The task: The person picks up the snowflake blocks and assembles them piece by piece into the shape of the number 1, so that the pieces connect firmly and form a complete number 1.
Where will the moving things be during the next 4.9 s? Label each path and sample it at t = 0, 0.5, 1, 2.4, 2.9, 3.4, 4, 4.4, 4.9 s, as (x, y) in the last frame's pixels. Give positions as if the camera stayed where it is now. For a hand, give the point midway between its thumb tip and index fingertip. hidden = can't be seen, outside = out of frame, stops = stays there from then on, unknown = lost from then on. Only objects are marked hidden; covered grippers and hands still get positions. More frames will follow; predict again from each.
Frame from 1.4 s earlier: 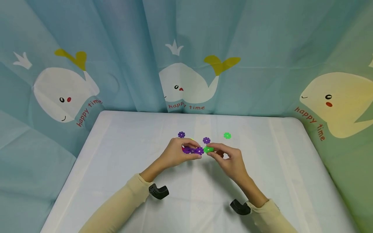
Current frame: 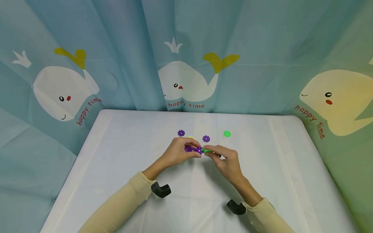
green snowflake block: (206, 151) (205, 150) (205, 149) (201, 150) (202, 151) (202, 152) (201, 152) stops
right hand: (212, 152) (214, 151) (213, 151) (225, 142) (236, 135) (235, 135) stops

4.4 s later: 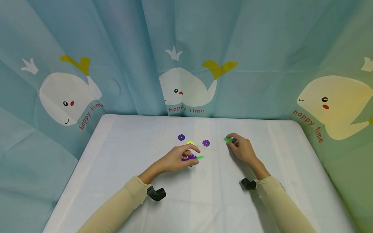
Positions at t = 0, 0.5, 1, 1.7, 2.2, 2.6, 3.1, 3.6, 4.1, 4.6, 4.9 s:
green snowflake block: (228, 140) (228, 141) (219, 148) (210, 157) (208, 161) (206, 161) (207, 161) (207, 163) (206, 161) (205, 160) (204, 159)
right hand: (234, 141) (234, 141) (224, 149) (216, 161) (214, 164) (213, 165) (212, 164) (213, 164) (212, 164) (211, 162) (212, 159)

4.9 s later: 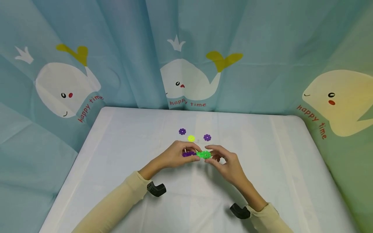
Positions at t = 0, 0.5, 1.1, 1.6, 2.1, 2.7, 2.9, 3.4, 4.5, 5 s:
purple snowflake block chain: (188, 154) (188, 154) (188, 155) (183, 154) stops
green snowflake block: (200, 155) (200, 155) (199, 156) (194, 154) (189, 152) (190, 151) (190, 151) stops
green snowflake block: (206, 155) (206, 155) (205, 156) (200, 154) stops
purple snowflake block: (207, 137) (207, 137) (207, 137) (207, 137) (207, 138) (210, 139) (212, 139) (215, 144) (207, 152) (205, 154)
left hand: (208, 157) (207, 157) (207, 159) (201, 157) stops
right hand: (213, 155) (212, 157) (210, 158) (209, 152) (213, 138) (216, 139) (217, 141) (220, 145) (213, 153) (212, 154)

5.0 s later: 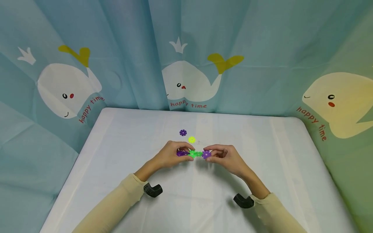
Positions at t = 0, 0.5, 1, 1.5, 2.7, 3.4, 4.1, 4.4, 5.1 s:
purple snowflake block: (206, 155) (207, 156) (206, 158) (205, 159) (205, 160) (203, 155) (201, 155) (199, 152) (200, 157)

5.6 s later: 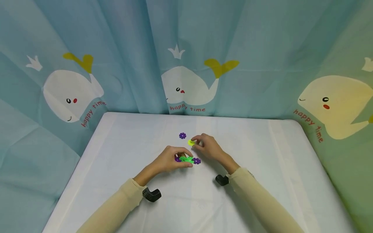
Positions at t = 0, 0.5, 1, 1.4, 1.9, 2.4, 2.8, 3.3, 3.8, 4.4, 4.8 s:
yellow snowflake block: (192, 142) (192, 143) (198, 146) (204, 153) (202, 157) (201, 159) (202, 160) stops
right hand: (200, 144) (199, 144) (203, 147) (210, 154) (208, 158) (207, 161) (207, 162) stops

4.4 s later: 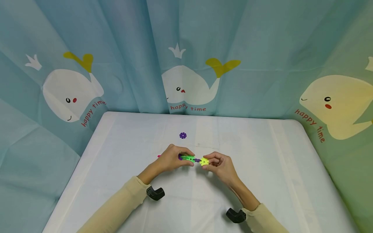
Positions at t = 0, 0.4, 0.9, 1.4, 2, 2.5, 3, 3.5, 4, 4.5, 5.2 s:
purple snowflake block chain: (181, 157) (181, 158) (181, 158) (179, 158) (168, 156) (164, 157) (163, 157) (164, 157) (164, 156) (164, 154) (167, 154)
green snowflake block: (186, 158) (186, 159) (186, 159) (184, 159) (174, 156) (170, 157) (169, 156) (170, 156) (170, 156) (170, 153) (173, 153)
green snowflake block: (192, 159) (191, 160) (191, 160) (189, 159) (179, 156) (175, 157) (174, 156) (175, 156) (174, 156) (175, 153) (178, 154)
purple snowflake block: (198, 161) (198, 162) (197, 162) (195, 160) (184, 157) (181, 157) (180, 156) (181, 156) (180, 156) (181, 153) (184, 154)
yellow snowflake block: (205, 162) (204, 162) (204, 163) (202, 160) (190, 157) (187, 157) (186, 157) (187, 157) (187, 156) (187, 154) (191, 154)
purple snowflake block: (182, 135) (182, 135) (182, 135) (182, 135) (182, 135) (182, 136) (183, 136) (183, 135) (185, 136) (190, 139) (199, 152)
left hand: (202, 161) (202, 163) (202, 162) (199, 161) (188, 158) (185, 158) (185, 158) (185, 158) (185, 158) (185, 155) (188, 156)
right hand: (210, 163) (209, 165) (209, 164) (208, 161) (198, 144) (191, 136) (190, 137) (190, 136) (192, 137) (197, 140) (206, 153)

